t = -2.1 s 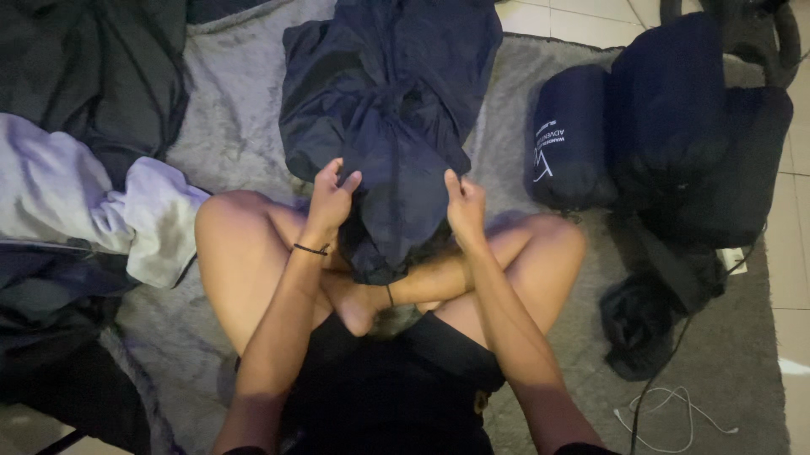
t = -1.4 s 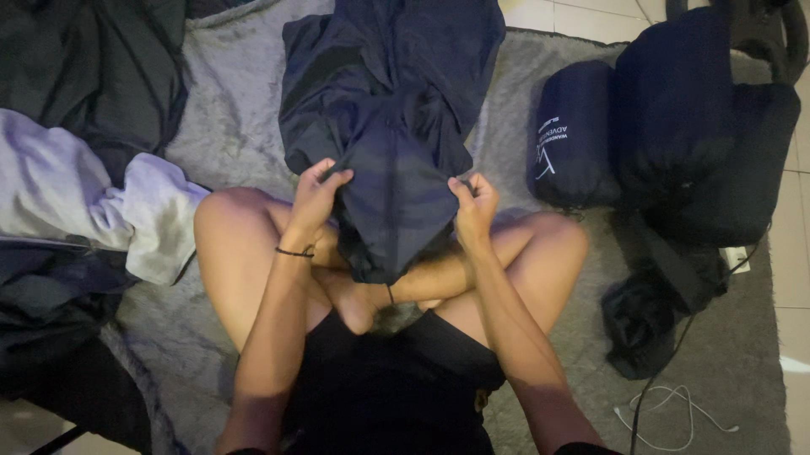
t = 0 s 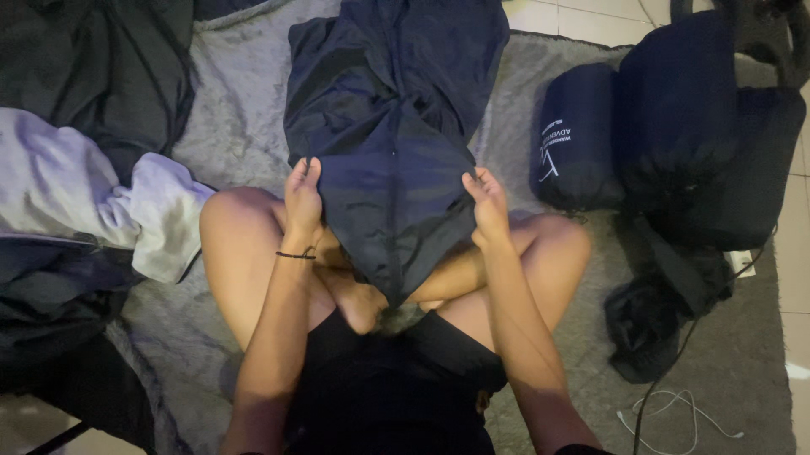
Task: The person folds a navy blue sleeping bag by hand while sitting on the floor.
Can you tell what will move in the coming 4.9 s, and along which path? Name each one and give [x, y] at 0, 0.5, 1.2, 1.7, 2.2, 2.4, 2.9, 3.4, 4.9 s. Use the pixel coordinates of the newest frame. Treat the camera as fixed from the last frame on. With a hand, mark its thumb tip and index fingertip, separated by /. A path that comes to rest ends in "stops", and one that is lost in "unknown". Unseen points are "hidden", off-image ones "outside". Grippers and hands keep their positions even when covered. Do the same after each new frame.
navy blue unrolled sleeping bag: [394, 126] [395, 127] [397, 126] [393, 125] [393, 128] [393, 128] [392, 126] [393, 127] [389, 150]
left hand: [315, 156]/[322, 167] [300, 150]/[318, 154] [315, 153]/[324, 156] [306, 149]/[324, 166] [341, 180]/[331, 192] [326, 171]/[322, 200] [373, 219]/[347, 226] [352, 183]/[345, 192] [284, 234]/[300, 199]
right hand: [467, 178]/[466, 180] [483, 167]/[480, 175] [472, 165]/[471, 178] [467, 167]/[476, 165] [457, 182]/[462, 192] [463, 176]/[472, 178] [449, 204]/[479, 219] [468, 189]/[481, 197] [446, 233]/[475, 238]

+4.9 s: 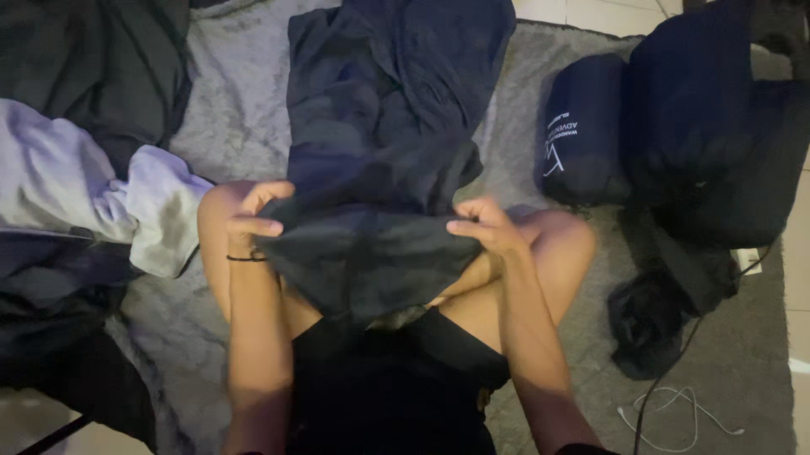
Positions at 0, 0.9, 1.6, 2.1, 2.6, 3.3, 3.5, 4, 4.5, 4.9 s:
left hand: [282, 230]/[298, 194] [406, 224]/[400, 219] [339, 164]/[332, 153] [317, 161]/[322, 165] [388, 266]/[379, 242] [425, 238]/[409, 215] [420, 262]/[396, 259] [367, 185]/[363, 185] [313, 158]/[309, 157] [322, 185]/[301, 159]
right hand: [446, 229]/[476, 235] [391, 269]/[419, 259] [407, 218]/[405, 206] [428, 222]/[442, 212] [450, 169]/[438, 193] [423, 212]/[423, 188] [421, 201]/[420, 179] [439, 183]/[431, 182] [462, 168]/[460, 174] [466, 172]/[464, 178]

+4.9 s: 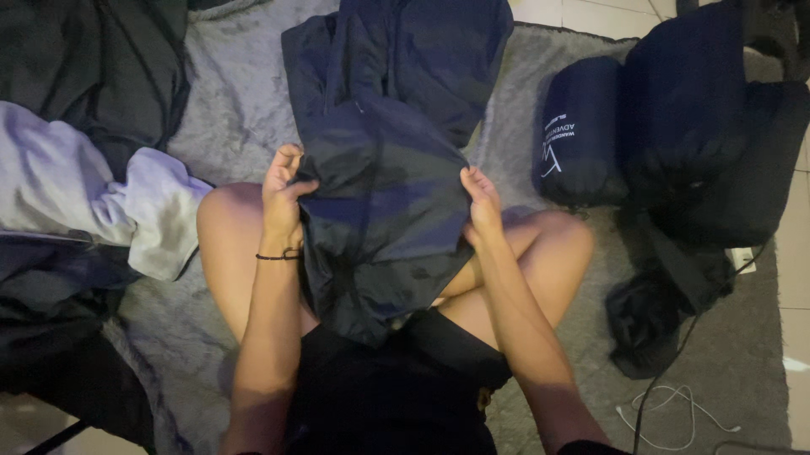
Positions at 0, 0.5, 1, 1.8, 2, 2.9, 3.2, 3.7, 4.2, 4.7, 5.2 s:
navy blue unrolled sleeping bag: [389, 149] [388, 149] [386, 150] [393, 151] [389, 151] [412, 165] [408, 164] [404, 163] [406, 167] [403, 159] [401, 160]
left hand: [322, 187]/[301, 161] [322, 216]/[315, 134] [297, 187]/[273, 127] [340, 205]/[325, 169] [327, 190]/[313, 155] [358, 178]/[357, 174] [375, 195]/[381, 178] [322, 180]/[321, 158] [335, 164]/[304, 132] [416, 249]/[421, 227] [430, 314]/[418, 297]
right hand: [465, 173]/[463, 179] [434, 191]/[433, 190] [438, 201]/[437, 202] [465, 171]/[462, 173] [467, 174]/[469, 176] [563, 213]/[566, 237] [538, 157]/[503, 154] [496, 165]/[492, 163] [473, 171]/[475, 175] [433, 202]/[450, 225] [437, 200]/[439, 203]

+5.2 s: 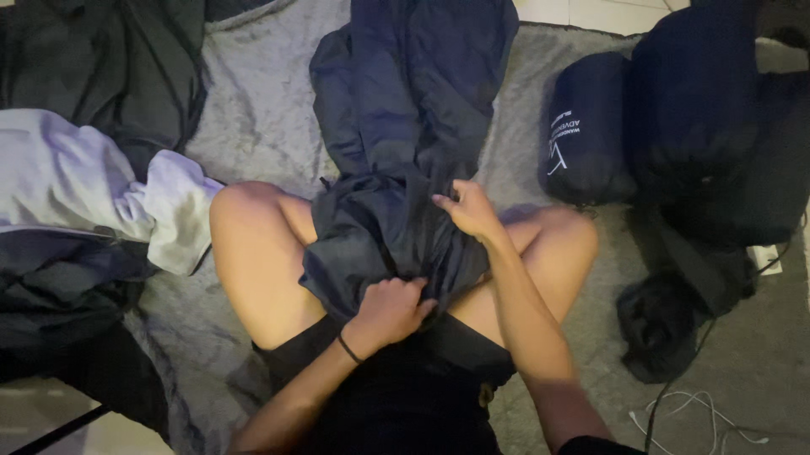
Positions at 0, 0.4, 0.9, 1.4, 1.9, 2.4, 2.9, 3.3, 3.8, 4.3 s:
left hand: [432, 311]/[422, 294] [451, 220]/[424, 198] [421, 196]/[419, 210] [373, 166]/[364, 194] [340, 158]/[342, 177] [354, 179]/[344, 195] [390, 206]/[382, 193] [392, 223]/[382, 206] [355, 196]/[351, 179] [440, 168]/[403, 177]
right hand: [442, 199]/[443, 202] [449, 175]/[451, 178] [419, 213]/[426, 214] [443, 192]/[453, 196] [434, 220]/[430, 197] [433, 234]/[446, 236] [426, 214]/[447, 242] [409, 210]/[429, 215] [422, 230]/[445, 227] [421, 236]/[441, 230]

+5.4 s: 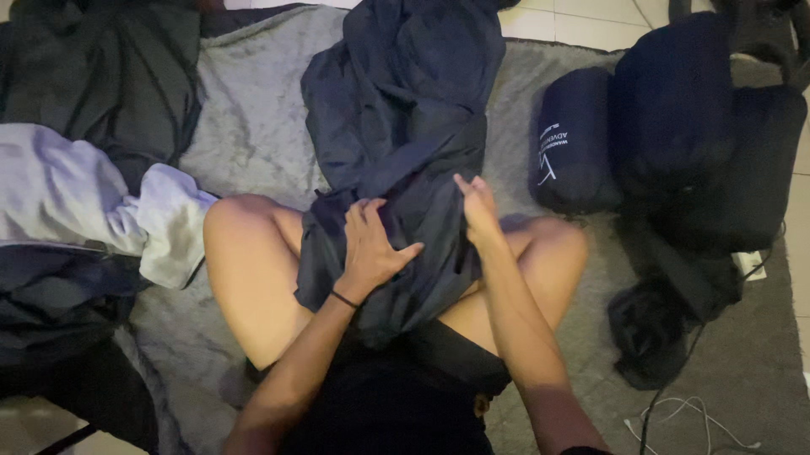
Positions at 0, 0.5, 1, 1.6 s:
left hand: [419, 254]/[384, 206] [397, 200]/[382, 221] [370, 202]/[362, 215] [381, 203]/[379, 218]
right hand: [455, 174]/[467, 186] [424, 192]/[426, 199] [432, 180]/[452, 184] [410, 218]/[411, 212]

